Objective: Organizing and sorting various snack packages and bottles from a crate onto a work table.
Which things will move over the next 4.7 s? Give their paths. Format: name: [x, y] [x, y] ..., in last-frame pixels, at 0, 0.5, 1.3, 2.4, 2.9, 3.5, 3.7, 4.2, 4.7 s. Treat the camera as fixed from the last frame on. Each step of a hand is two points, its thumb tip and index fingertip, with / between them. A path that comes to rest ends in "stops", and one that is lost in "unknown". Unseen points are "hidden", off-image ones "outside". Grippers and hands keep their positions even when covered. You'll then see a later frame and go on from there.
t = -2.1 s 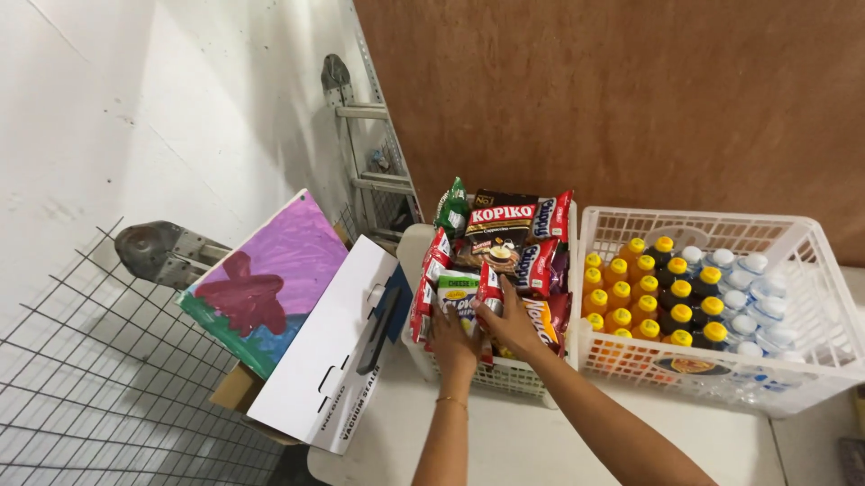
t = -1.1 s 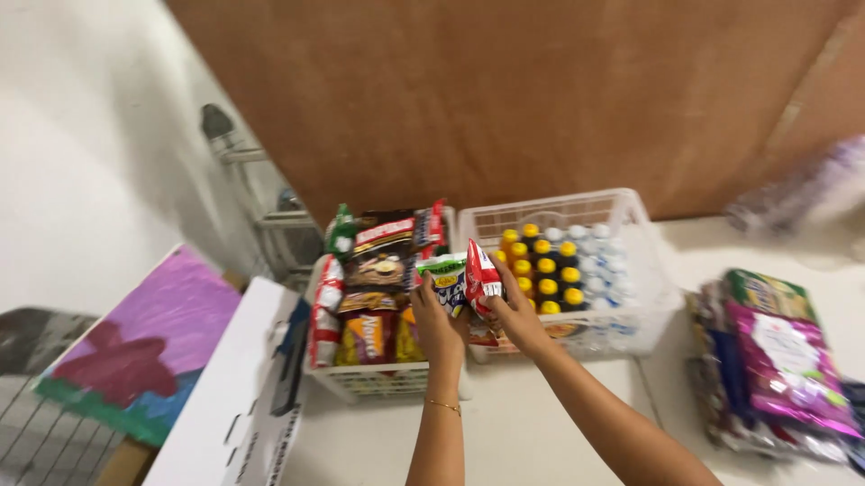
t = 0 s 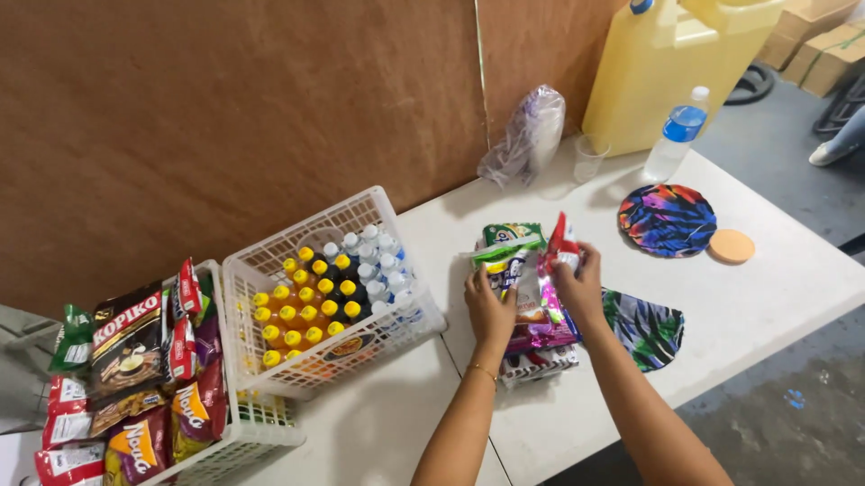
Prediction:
white and green Clover Chips bag: [507, 270] [526, 285] [514, 291] stops
red Chippy snack bag: [561, 247] [565, 275] [580, 301] stops
black Kopiko candy bag: [127, 344] [127, 344] [127, 344] [127, 344] [115, 345] [123, 351] [194, 330] [423, 300] [579, 337]
green leaf-patterned cloth pot holder: [642, 331] [642, 331] [653, 324] hidden hidden hidden [662, 336] stops
left hand: [517, 289]/[485, 264] [544, 314]/[523, 278] [475, 311]/[457, 288] [108, 421]/[74, 417] [120, 380]/[86, 387] [153, 394]/[126, 395] [218, 369]/[199, 371] [429, 339]/[403, 319] [577, 395]/[546, 350]
right hand: [548, 261]/[573, 243] [552, 298]/[555, 278] [619, 353]/[629, 321] [185, 360]/[165, 333] [140, 360]/[148, 322] [176, 363]/[177, 317] [248, 349]/[249, 303] [463, 328]/[475, 284] [603, 364]/[617, 341]

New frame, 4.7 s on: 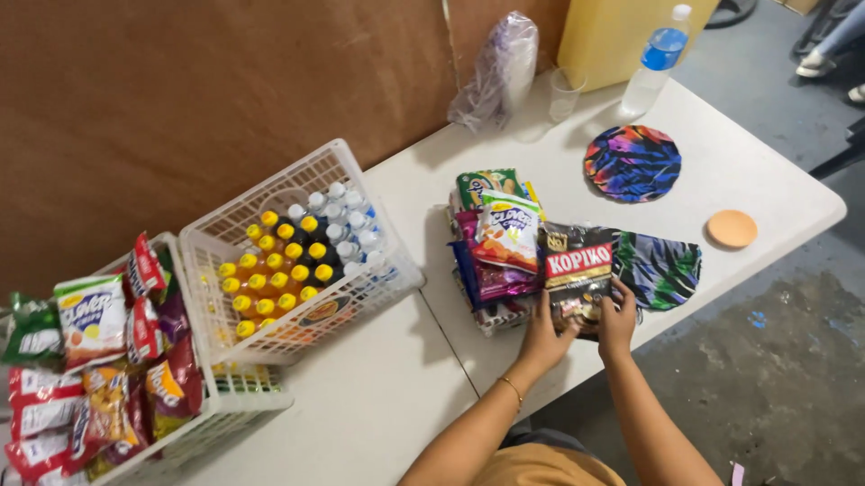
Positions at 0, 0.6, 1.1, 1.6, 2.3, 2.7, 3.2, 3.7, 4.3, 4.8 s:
black Kopiko candy bag: [578, 274] [583, 273] [567, 261] [568, 255] [576, 273] stops
maroon and orange Nova chips bag: [172, 389] [172, 389] [172, 389] [172, 389] [172, 389] [172, 389] [185, 390] [158, 375] [252, 316] [467, 231]
red Chippy snack bag: [103, 416] [103, 416] [103, 416] [103, 416] [103, 416] [87, 427] [119, 400] [97, 414] [100, 440] [100, 440]
left hand: [578, 329]/[546, 290] [595, 357]/[584, 328] [570, 349]/[557, 310] [536, 347]/[529, 336] [225, 355]/[221, 341] [109, 404]/[94, 400] [159, 399]/[107, 404] [145, 398]/[110, 400] [240, 311]/[232, 300] [457, 234]/[433, 220]
right hand: [602, 299]/[614, 276] [596, 298]/[609, 280] [579, 289]/[582, 269] [561, 250]/[565, 229] [270, 285]/[257, 264] [167, 345]/[171, 322] [185, 379]/[198, 332] [172, 377]/[190, 338] [261, 309]/[269, 271] [471, 235]/[505, 182]

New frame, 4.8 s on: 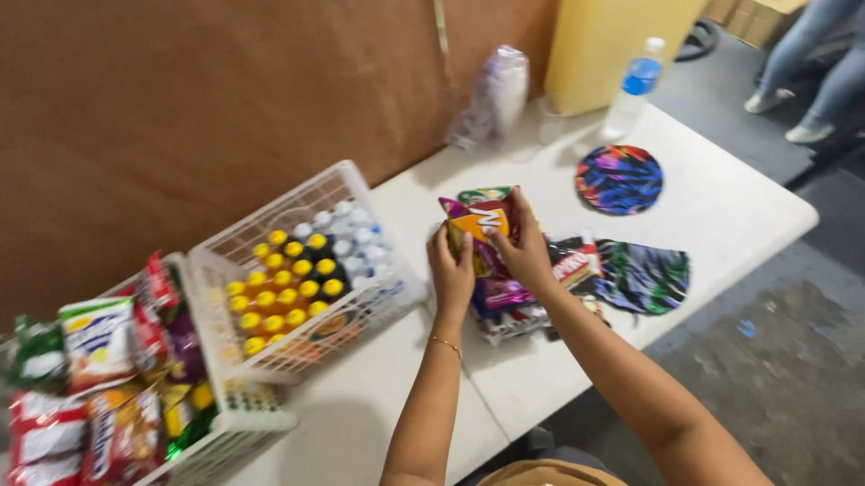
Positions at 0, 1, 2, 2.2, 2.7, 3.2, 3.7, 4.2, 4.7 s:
maroon and orange Nova chips bag: [482, 227] [572, 242] [579, 256] stops
red Chippy snack bag: [122, 432] [122, 432] [122, 432] [122, 432] [122, 432] [111, 443] [105, 445] [218, 360] [438, 275]
left hand: [471, 234]/[448, 225] [576, 284]/[569, 248] [517, 272]/[507, 247] [453, 280]/[444, 261] [238, 380]/[181, 370] [153, 442]/[102, 459] [149, 447]/[103, 459] [234, 360]/[229, 357] [456, 296]/[424, 276]
right hand: [485, 232]/[512, 186] [571, 245]/[590, 235] [506, 216]/[528, 181] [438, 239]/[456, 200] [229, 359]/[233, 313] [142, 429]/[149, 378] [158, 431]/[151, 386] [268, 353]/[260, 314] [469, 286]/[470, 249]

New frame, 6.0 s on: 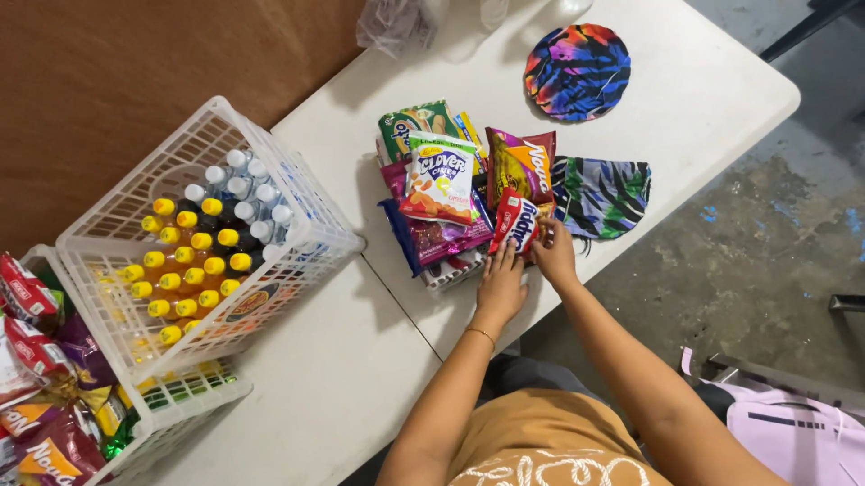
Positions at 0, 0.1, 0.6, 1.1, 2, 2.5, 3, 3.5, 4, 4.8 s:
red Chippy snack bag: [519, 227] [520, 227] [528, 234] [535, 250] stops
red Chippy snack bag: [38, 351] [38, 351] [38, 351] [38, 351] [37, 367] [50, 372] [99, 353] [291, 252] [456, 200] [505, 170]
left hand: [525, 289]/[521, 259] [526, 286]/[522, 259] [485, 284]/[484, 269] [244, 362]/[231, 351] [56, 425]/[16, 415] [98, 397]/[27, 395] [156, 381]/[70, 366] [322, 292]/[256, 252] [464, 250]/[434, 199] [486, 243]/[470, 200]
right hand: [534, 244]/[542, 221] [539, 239]/[545, 222] [494, 227]/[506, 201] [270, 325]/[250, 300] [70, 381]/[54, 337] [81, 386]/[41, 367] [142, 371]/[106, 344] [325, 274]/[316, 239] [480, 227]/[485, 196] [483, 195]/[493, 165]

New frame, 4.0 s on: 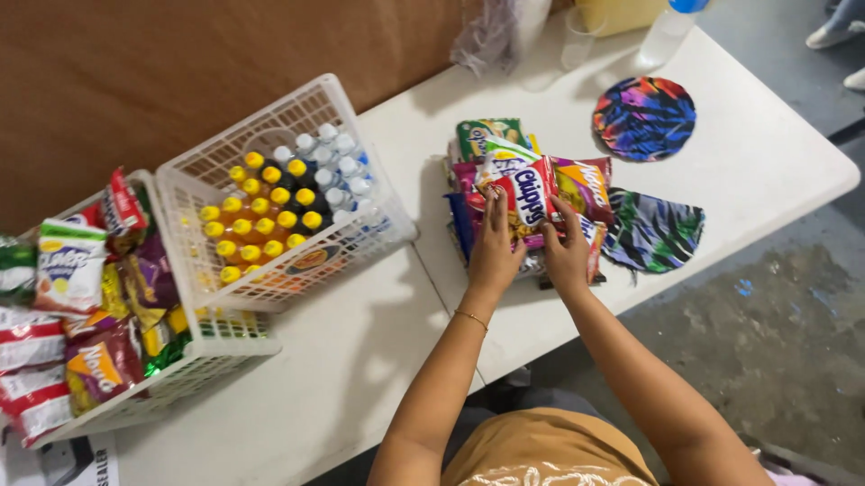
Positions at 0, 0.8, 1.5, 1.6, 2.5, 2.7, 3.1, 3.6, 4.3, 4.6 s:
white and green Clover Chips bag: [500, 162] [506, 174] [504, 168] [504, 167] [522, 175] stops
red Chippy snack bag: [524, 193] [562, 183] [574, 174] [579, 173] [598, 178] stops
maroon and orange Nova chips bag: [103, 366] [103, 366] [103, 366] [103, 366] [103, 366] [103, 366] [103, 366] [106, 371] [132, 349] [139, 351]
left hand: [520, 242]/[504, 189] [533, 246]/[525, 205] [532, 243]/[521, 198] [533, 243]/[520, 198] [478, 232]/[462, 196] [397, 247]/[377, 220] [215, 325]/[177, 317] [145, 364]/[92, 372] [144, 365]/[101, 357] [166, 355]/[97, 350]
right hand: [540, 223]/[550, 195] [537, 203]/[551, 178] [562, 194]/[574, 169] [564, 196]/[577, 172] [512, 186]/[515, 163] [441, 202]/[436, 177] [278, 278]/[261, 258] [145, 348]/[127, 327] [143, 349]/[158, 312] [147, 346]/[151, 313]

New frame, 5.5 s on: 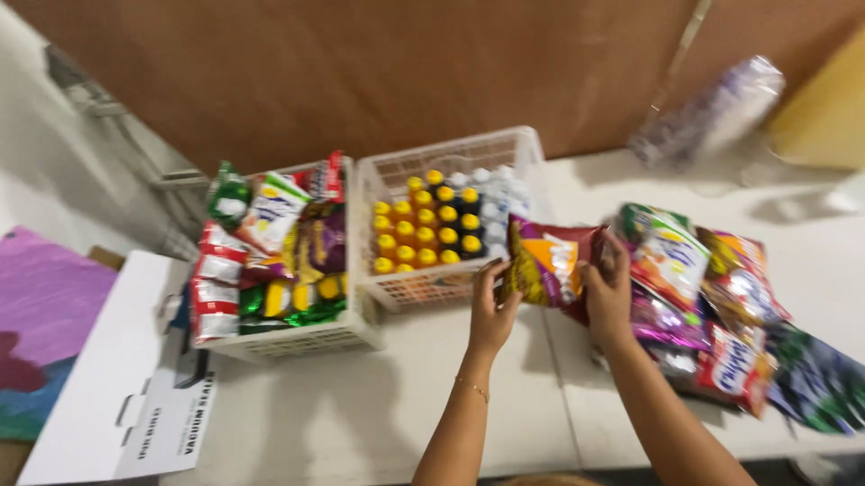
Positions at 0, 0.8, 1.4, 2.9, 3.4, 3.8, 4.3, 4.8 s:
maroon and orange Nova chips bag: [551, 265] [716, 312] [736, 302] hidden hidden hidden [739, 322] [739, 322]
red Chippy snack bag: [215, 309] [215, 309] [215, 309] [220, 311] [230, 312] [266, 300] [416, 300] [583, 305]
left hand: [519, 292]/[509, 261] [683, 361]/[698, 328] [641, 337]/[639, 306] [233, 324]/[187, 320] [244, 325]/[210, 311] [288, 319]/[234, 300] [438, 320]/[396, 292] [599, 334]/[572, 293]
right hand: [573, 267]/[602, 230] [709, 317]/[741, 300] [704, 301]/[743, 282] [223, 314]/[227, 285] [235, 313]/[237, 284] [273, 301]/[278, 272] [422, 298]/[430, 262] [584, 306]/[601, 273]

